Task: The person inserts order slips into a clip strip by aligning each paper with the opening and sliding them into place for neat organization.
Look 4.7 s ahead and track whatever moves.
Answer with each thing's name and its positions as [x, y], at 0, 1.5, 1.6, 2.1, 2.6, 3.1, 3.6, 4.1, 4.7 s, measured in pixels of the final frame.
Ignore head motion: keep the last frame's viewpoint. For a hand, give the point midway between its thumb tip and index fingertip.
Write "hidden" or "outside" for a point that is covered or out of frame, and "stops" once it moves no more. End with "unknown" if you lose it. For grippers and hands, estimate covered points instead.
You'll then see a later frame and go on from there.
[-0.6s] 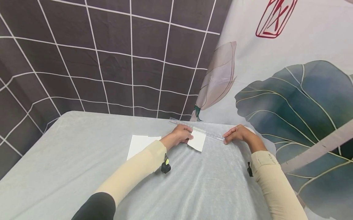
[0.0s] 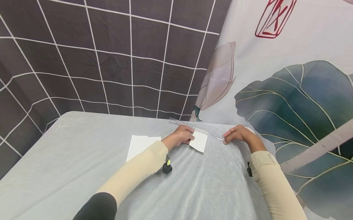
white paper order slip: [199, 141] [205, 143] [205, 143] [206, 144] [209, 144] [210, 145] [213, 146] stops
left hand: [197, 137] [202, 138] [203, 139] [203, 139] [206, 140] [208, 141] [210, 142] stops

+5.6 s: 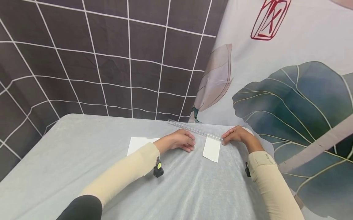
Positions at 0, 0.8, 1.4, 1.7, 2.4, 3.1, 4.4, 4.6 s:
white paper order slip: [152, 142] [152, 142] [152, 142] [152, 142] [152, 142] [152, 142] [152, 142] [151, 153]
left hand: [197, 143] [194, 148] [189, 150] [187, 151] [180, 152] [170, 153] [150, 154] [148, 153]

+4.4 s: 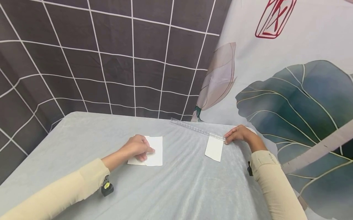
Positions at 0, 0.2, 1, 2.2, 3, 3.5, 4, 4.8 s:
white paper order slip: [154, 151] [154, 151] [154, 152] [156, 143] [153, 138] [155, 134] [158, 131] [161, 130]
left hand: [152, 152] [150, 151] [151, 150] [154, 139] [152, 132] [153, 129] [156, 128] [159, 127]

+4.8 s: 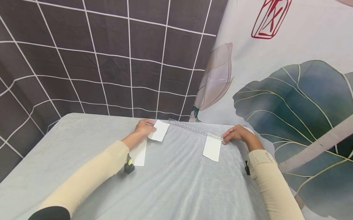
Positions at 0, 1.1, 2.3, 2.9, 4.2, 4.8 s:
white paper order slip: [159, 131] [164, 130] [165, 130] [167, 130] [172, 131] [172, 131]
left hand: [157, 128] [162, 127] [163, 126] [166, 127] [170, 127] [171, 126]

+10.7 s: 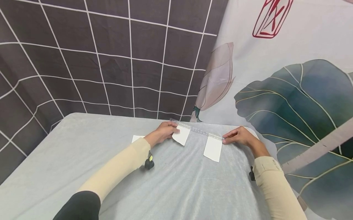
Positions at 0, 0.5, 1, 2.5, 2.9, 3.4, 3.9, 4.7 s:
white paper order slip: [181, 134] [182, 134] [183, 135] [189, 138] [190, 139] [190, 138] [190, 139] [193, 138]
left hand: [181, 130] [181, 130] [182, 130] [188, 132] [189, 133] stops

